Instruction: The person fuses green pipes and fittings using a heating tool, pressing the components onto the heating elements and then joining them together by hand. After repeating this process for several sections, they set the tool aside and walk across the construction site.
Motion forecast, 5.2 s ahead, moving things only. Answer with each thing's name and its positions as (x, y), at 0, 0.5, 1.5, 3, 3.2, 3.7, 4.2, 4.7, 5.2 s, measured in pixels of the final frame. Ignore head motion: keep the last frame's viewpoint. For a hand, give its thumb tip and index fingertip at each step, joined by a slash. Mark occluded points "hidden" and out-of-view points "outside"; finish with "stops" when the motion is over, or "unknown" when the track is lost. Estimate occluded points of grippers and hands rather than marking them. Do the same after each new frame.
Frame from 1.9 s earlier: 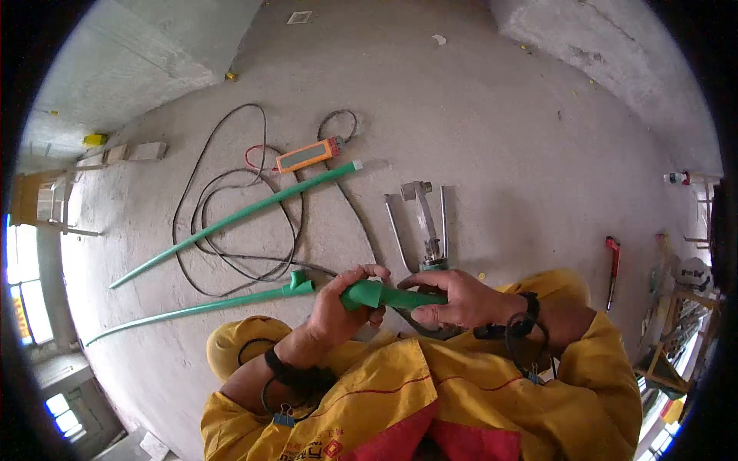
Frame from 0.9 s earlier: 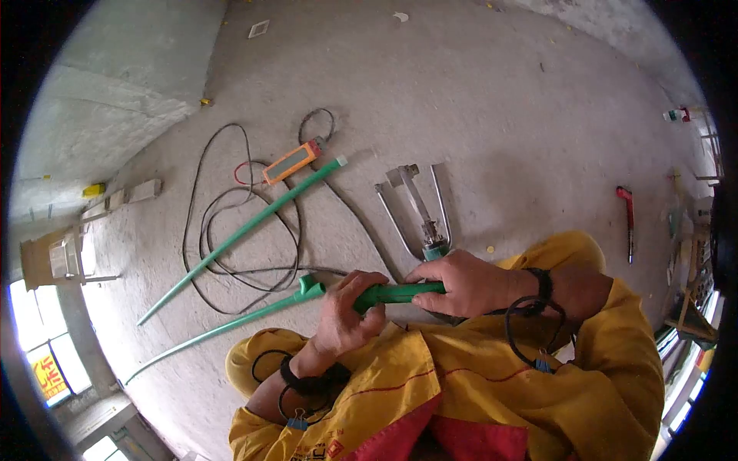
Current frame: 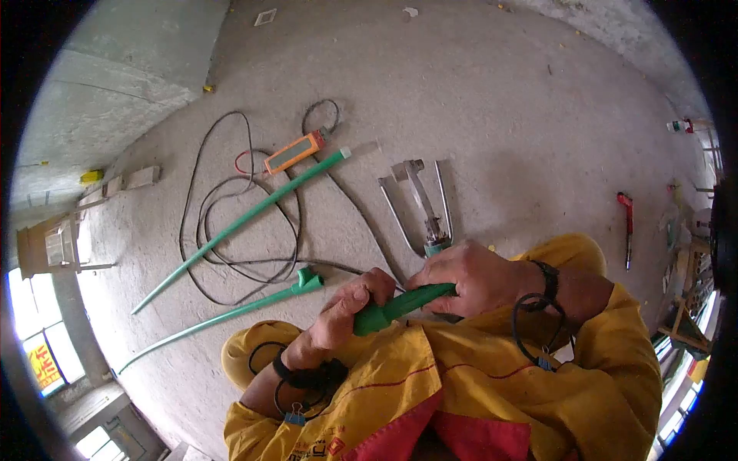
short green pipe with elbow fitting: (401, 305) (394, 278) (391, 261) (404, 241) (428, 238) (427, 224) (416, 257) (481, 145) (411, 235)
long straight green pipe: (235, 225) (235, 225) (235, 225) (235, 225) (234, 225) (216, 273) (223, 307) (239, 286) (223, 303)
small white pipe end cap: (346, 152) (346, 152) (346, 152) (346, 152) (346, 154) (375, 147) (407, 140) (441, 134) (436, 121)
left hand: (360, 291)/(383, 305) (359, 265)/(377, 262) (369, 268)/(366, 249) (347, 179)/(342, 177) (338, 170)/(332, 157) (360, 219)/(351, 203) (395, 280)/(381, 262) (369, 252)/(368, 240) (390, 227)/(372, 192)
right hand: (426, 310)/(414, 292) (426, 286)/(416, 268) (420, 282)/(411, 257) (411, 269)/(408, 241) (426, 266)/(426, 240) (409, 235)/(408, 214) (395, 273)/(401, 262) (451, 142)/(462, 139) (391, 254)/(393, 238)

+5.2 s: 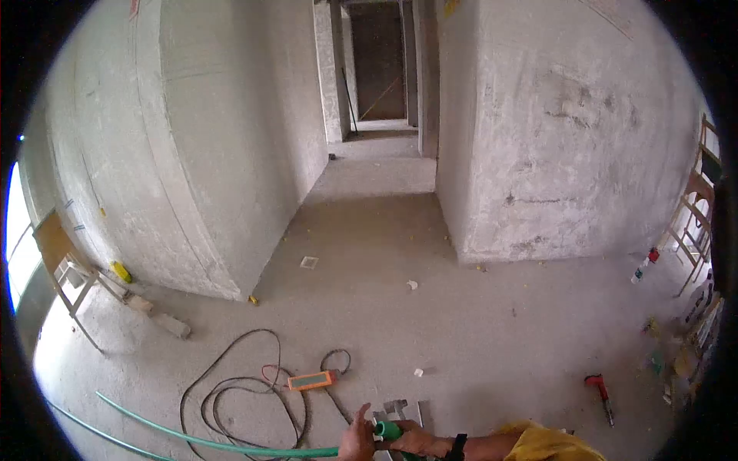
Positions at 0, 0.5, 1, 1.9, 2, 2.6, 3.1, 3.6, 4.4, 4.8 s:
short green pipe with elbow fitting: (392, 436) (400, 436) (404, 432) (430, 410) (428, 409) (426, 409) (417, 429) (428, 431) (431, 435) (436, 441)
long straight green pipe: (236, 448) (229, 447) (282, 436) (281, 417) (281, 417) (283, 416) (283, 439) (292, 440) (300, 445) (301, 446)
pipe heating tool with metal stand: (401, 417) (401, 417) (401, 417) (401, 417) (401, 417) (406, 433) (398, 446) stops
left hand: (379, 428)/(371, 408) (378, 450)/(372, 440) (374, 435)/(369, 435) (362, 413)/(349, 415) (363, 413)/(351, 416) (366, 415)/(353, 418) (360, 451)/(349, 445) (370, 450)/(360, 445) (374, 454)/(364, 447) (376, 456)/(366, 450)
right hand: (378, 444)/(380, 438) (381, 442)/(386, 432) (388, 441)/(397, 435) (415, 397)/(419, 400) (412, 398)/(415, 401) (408, 403)/(411, 404) (409, 435)/(409, 427) (422, 437)/(419, 428) (425, 439)/(424, 433) (425, 442)/(425, 440)

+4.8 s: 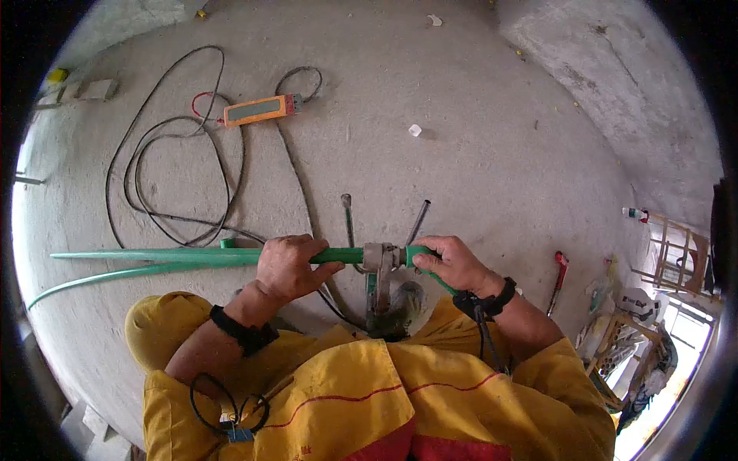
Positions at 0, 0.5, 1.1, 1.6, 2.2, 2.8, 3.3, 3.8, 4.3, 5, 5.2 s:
short green pipe with elbow fitting: (429, 264) (425, 274) (414, 264) (411, 268) (406, 273) (406, 269) (405, 263) (403, 262) (405, 257) stops
pipe heating tool with metal stand: (381, 285) (372, 286) (360, 289) (380, 289) (380, 290) (378, 288) (377, 280) (371, 280) (366, 280) (373, 275) (378, 271)
left hand: (339, 268)/(324, 252) (333, 270)/(321, 255) (332, 270)/(312, 261) (331, 275)/(304, 270) (331, 279)/(305, 270) (332, 277)/(306, 269) (333, 273)/(306, 264) (335, 272)/(304, 263) (335, 267)/(308, 253) (331, 259)/(300, 253) (332, 261)/(298, 255)
right hand: (415, 260)/(411, 253) (410, 262)/(407, 263) (400, 270)/(403, 254) (397, 286)/(404, 273) (398, 280)/(402, 270) (397, 277)/(403, 268) (397, 276)/(404, 270) (399, 264)/(402, 256) (394, 265)/(402, 260) (400, 271)/(406, 263) (401, 266)/(405, 259)

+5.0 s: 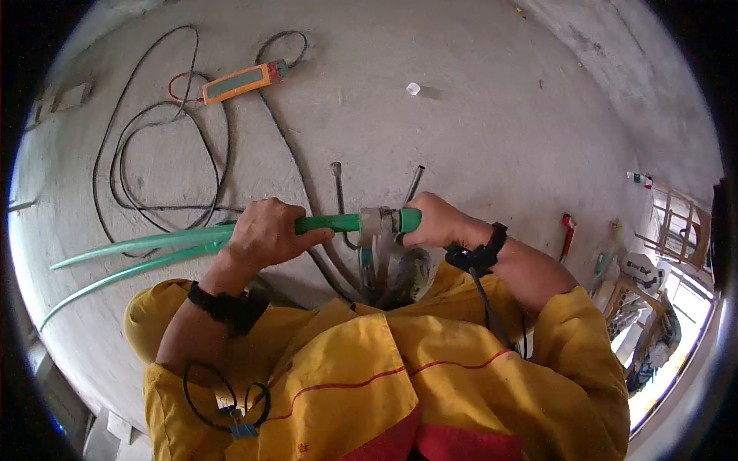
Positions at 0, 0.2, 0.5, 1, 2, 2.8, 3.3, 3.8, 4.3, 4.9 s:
left hand: (329, 234)/(295, 231) (330, 237)/(294, 233) (331, 236)/(296, 232) (328, 232)/(294, 229) (331, 240)/(299, 232) (328, 239)/(300, 230) (329, 238)/(307, 226) stops
right hand: (405, 241)/(411, 231) (406, 235)/(410, 227) (406, 229)/(410, 221) (408, 230)/(413, 218) (404, 234)/(410, 225) (406, 246)/(412, 227) (406, 238)/(413, 225) (409, 225)/(410, 217) stops

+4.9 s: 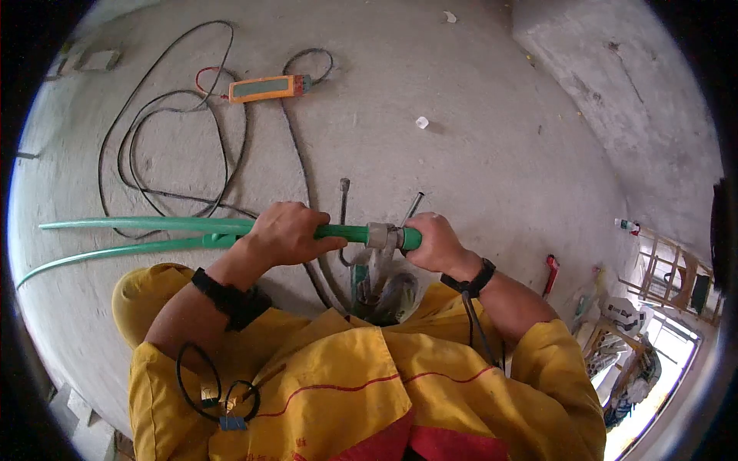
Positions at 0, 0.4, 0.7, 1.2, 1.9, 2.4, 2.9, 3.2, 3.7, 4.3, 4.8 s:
short green pipe with elbow fitting: (412, 240) (411, 239) (411, 239) (411, 239) (411, 240) (411, 239) (417, 238) (418, 237) (422, 237) (454, 214) (334, 292)
long straight green pipe: (211, 225) (213, 224) (215, 225) (213, 225) (213, 225) (212, 224) (210, 224) (209, 223) (207, 223) (194, 206) (188, 178)
pipe heating tool with metal stand: (371, 267) (371, 267) (372, 266) (372, 266) (371, 267) (372, 267) (371, 267) (372, 267) (374, 268) (371, 264) (372, 241)
left hand: (341, 244)/(317, 234) (340, 244)/(318, 233) (340, 244)/(320, 233) (340, 243)/(317, 232) (338, 243)/(319, 232) (341, 244)/(318, 233) (339, 244)/(315, 233) (339, 241)/(313, 231) (337, 236)/(311, 228) (333, 209)/(311, 201) (330, 173)/(306, 179)
right hand: (407, 245)/(411, 237) (407, 245)/(411, 238) (407, 245)/(411, 238) (406, 245)/(410, 237) (407, 246)/(411, 238) (407, 246)/(412, 238) (410, 248)/(411, 229) (412, 242)/(409, 231) (415, 231)/(412, 233) (442, 212)/(438, 205) (323, 310)/(324, 281)

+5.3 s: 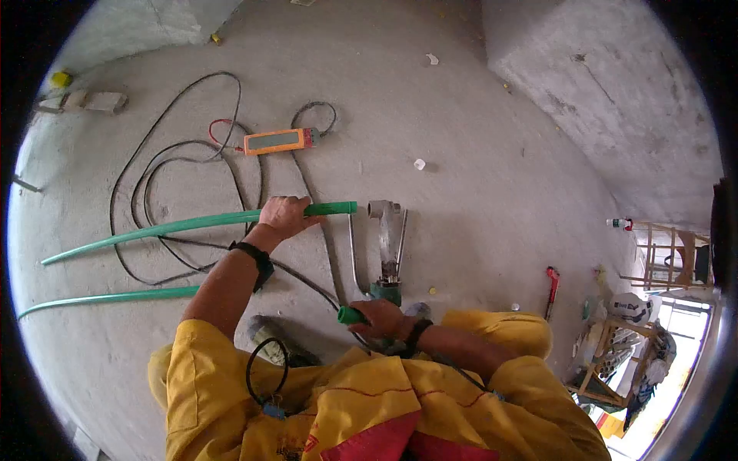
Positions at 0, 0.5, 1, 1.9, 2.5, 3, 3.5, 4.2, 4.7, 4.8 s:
short green pipe with elbow fitting: (356, 317) (414, 280) (378, 336) (368, 359) (350, 364) (380, 344) (487, 336) (544, 334) stops
long straight green pipe: (202, 222) (157, 323) (178, 312) (186, 334) (187, 341) (167, 306) (189, 307) (266, 345) stops
left hand: (322, 216)/(304, 208) (258, 354)/(231, 328) (268, 351)/(239, 325) (273, 375)/(249, 340) (266, 376)/(233, 348) (248, 343)/(222, 313) (255, 326)/(221, 313) (277, 369)/(244, 335) stops
right hand: (348, 331)/(348, 305) (408, 294)/(400, 260) (368, 358)/(363, 314) (354, 382)/(347, 332) (338, 386)/(329, 342) (348, 342)/(347, 321) (463, 347)/(457, 282) (531, 327)/(523, 338) stops

